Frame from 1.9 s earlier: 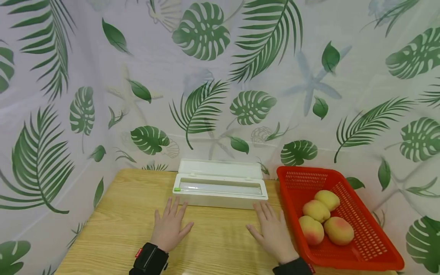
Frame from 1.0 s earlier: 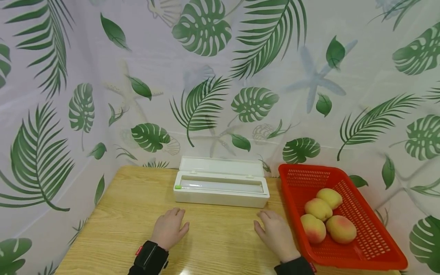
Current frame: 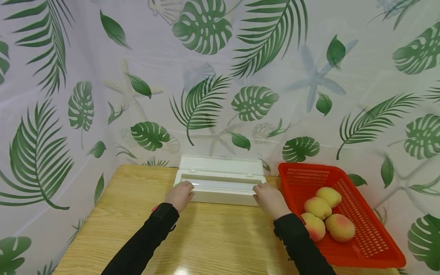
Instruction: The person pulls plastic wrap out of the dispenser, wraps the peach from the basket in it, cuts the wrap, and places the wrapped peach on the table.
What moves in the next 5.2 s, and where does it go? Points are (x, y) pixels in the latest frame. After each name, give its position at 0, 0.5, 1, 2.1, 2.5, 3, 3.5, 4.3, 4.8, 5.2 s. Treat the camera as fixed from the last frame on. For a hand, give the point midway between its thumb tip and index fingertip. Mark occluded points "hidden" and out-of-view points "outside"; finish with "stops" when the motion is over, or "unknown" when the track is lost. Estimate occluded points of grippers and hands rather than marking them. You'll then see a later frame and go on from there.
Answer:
clear plastic wrap: hidden hidden hidden (224, 186) (223, 185) (223, 184) (224, 182) (224, 179) (223, 175) (224, 172)
left hand: (203, 188) (201, 184) (199, 186) (198, 182) (198, 178) (200, 183) (197, 177) (194, 172) (194, 167) (194, 164)
right hand: (258, 190) (258, 184) (256, 186) (259, 185) (260, 183) (259, 183) (261, 182) (265, 175) (266, 170) (268, 166)

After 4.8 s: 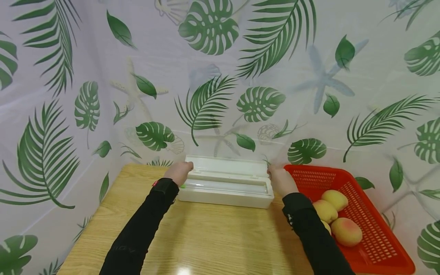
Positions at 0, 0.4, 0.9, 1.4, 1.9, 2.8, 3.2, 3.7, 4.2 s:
left hand: (199, 168) (198, 165) (198, 161) (198, 158) (198, 155) (195, 152) (195, 153) (195, 156) (197, 158)
right hand: (271, 172) (273, 168) (277, 167) (279, 162) (284, 159) (291, 158) (295, 158) (300, 158) (305, 161)

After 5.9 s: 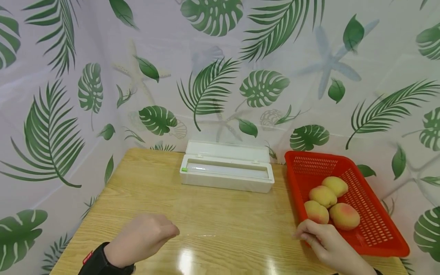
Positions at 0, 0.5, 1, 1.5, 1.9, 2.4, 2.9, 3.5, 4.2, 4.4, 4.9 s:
clear plastic wrap: (231, 205) (229, 219) (225, 221) (225, 222) stops
left hand: (188, 228) (186, 251) (189, 265) (191, 270) (194, 270) (192, 270) (187, 267) (204, 225) (202, 213) (199, 213) (202, 223)
right hand: (298, 229) (281, 251) (272, 260) (270, 264) (274, 271) (270, 273) (276, 274) (262, 227) (253, 215) (255, 216) (256, 219)

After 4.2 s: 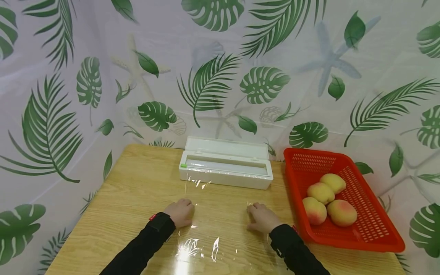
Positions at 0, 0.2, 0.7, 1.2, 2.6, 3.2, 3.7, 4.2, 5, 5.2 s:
left hand: (201, 209) (198, 209) (201, 219) (202, 230) (202, 224) stops
right hand: (252, 211) (254, 213) (255, 216) (258, 223) (259, 215) (280, 202) (305, 202) (317, 203) (317, 210) unknown

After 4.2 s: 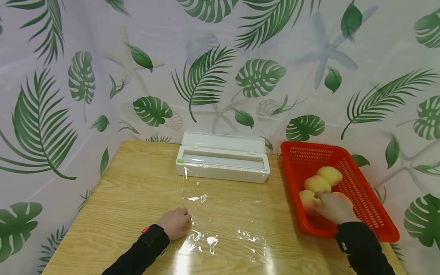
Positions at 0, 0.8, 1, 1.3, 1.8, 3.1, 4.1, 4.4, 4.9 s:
yellow and red peach: (309, 202) (309, 202) (309, 202) (309, 202) (308, 198) (309, 189) (267, 189) (245, 205) (225, 225)

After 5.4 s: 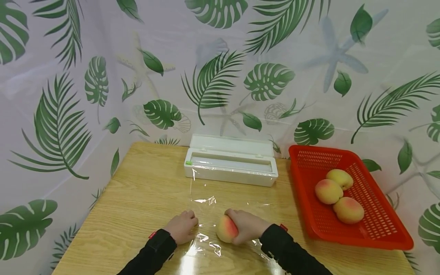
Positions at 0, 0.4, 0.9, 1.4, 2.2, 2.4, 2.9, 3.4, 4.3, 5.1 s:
left hand: (204, 223) (205, 224) (205, 224) (202, 235) (195, 241) (194, 240) (194, 240) (195, 230) (222, 218) (236, 219)
right hand: (236, 220) (235, 217) (232, 216) (244, 211) (273, 254) (274, 253) (274, 252) (279, 240) (279, 234) (279, 232)

